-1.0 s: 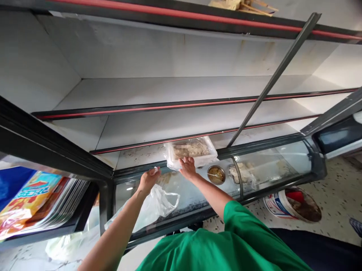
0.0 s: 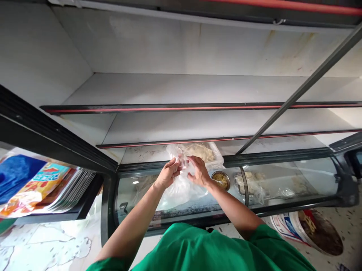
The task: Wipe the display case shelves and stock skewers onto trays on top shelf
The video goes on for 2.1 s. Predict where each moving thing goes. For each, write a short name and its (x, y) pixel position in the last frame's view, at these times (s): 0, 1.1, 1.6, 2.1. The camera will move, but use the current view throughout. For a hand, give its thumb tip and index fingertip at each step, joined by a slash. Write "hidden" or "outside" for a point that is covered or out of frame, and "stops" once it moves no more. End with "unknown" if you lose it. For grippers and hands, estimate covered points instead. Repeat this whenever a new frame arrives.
white plastic tub of skewers: (199, 156) (197, 158) (195, 158) (190, 169)
left hand: (181, 162)/(181, 159) (176, 164)/(174, 167) (177, 161)/(177, 165) (171, 191)/(171, 183)
right hand: (189, 170)/(187, 160) (189, 187)/(185, 186) (217, 175)/(209, 174) (170, 174)/(162, 170)

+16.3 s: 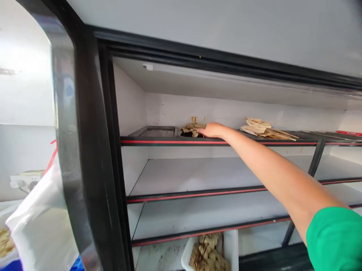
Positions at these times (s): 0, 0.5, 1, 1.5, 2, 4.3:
white plastic tub of skewers: (211, 253) (221, 250) (219, 257) (225, 249) (225, 246) (225, 245)
bunch of tofu skewers: (193, 129) hidden hidden hidden hidden (206, 142)
right hand: (198, 129)/(207, 130) (234, 267)/outside (208, 249)/(206, 250) (211, 244)/(209, 248) (225, 237)/(227, 246) (248, 222)/(255, 224)

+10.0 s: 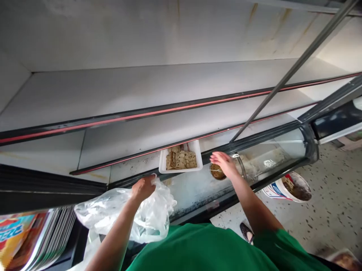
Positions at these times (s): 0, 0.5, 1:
clear plastic wrap: (105, 213) (116, 216) (111, 225)
left hand: (152, 185)/(155, 177) (163, 181)/(161, 179) (160, 188)/(160, 184)
right hand: (217, 155)/(214, 154) (171, 165)/(173, 163) (169, 159)/(170, 158)

